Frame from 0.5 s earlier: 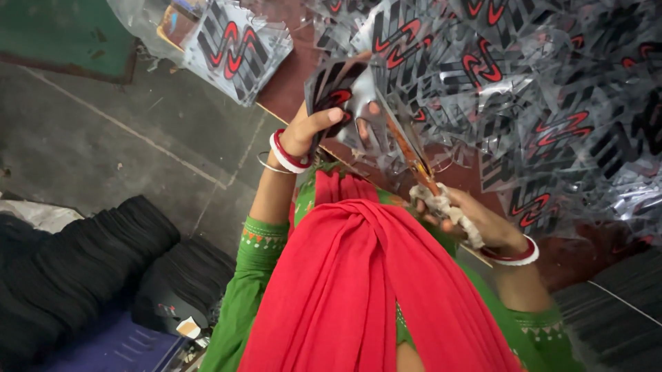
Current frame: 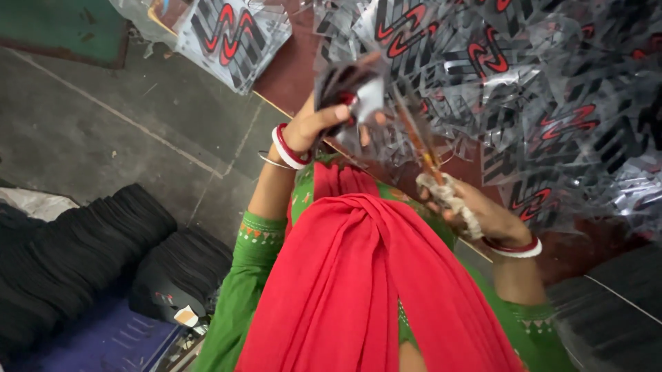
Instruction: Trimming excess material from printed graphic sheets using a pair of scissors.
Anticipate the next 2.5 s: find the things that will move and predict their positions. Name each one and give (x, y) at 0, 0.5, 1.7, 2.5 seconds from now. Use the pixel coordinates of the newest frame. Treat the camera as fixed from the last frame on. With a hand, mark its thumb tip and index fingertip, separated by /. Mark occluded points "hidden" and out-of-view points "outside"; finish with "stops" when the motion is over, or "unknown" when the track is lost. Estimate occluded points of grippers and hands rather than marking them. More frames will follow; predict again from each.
scissors with cloth-wrapped handles: (429, 163) (432, 168) (407, 136) (422, 158)
clear sheet with black and red graphic: (352, 100) (349, 95) (361, 96) (327, 55)
left hand: (345, 111)/(371, 56) (342, 102)/(369, 54) (354, 110)/(380, 63) (330, 78)/(346, 22)
right hand: (440, 214)/(418, 183) (449, 225)/(425, 189) (404, 185)/(404, 183) (437, 205)/(416, 187)

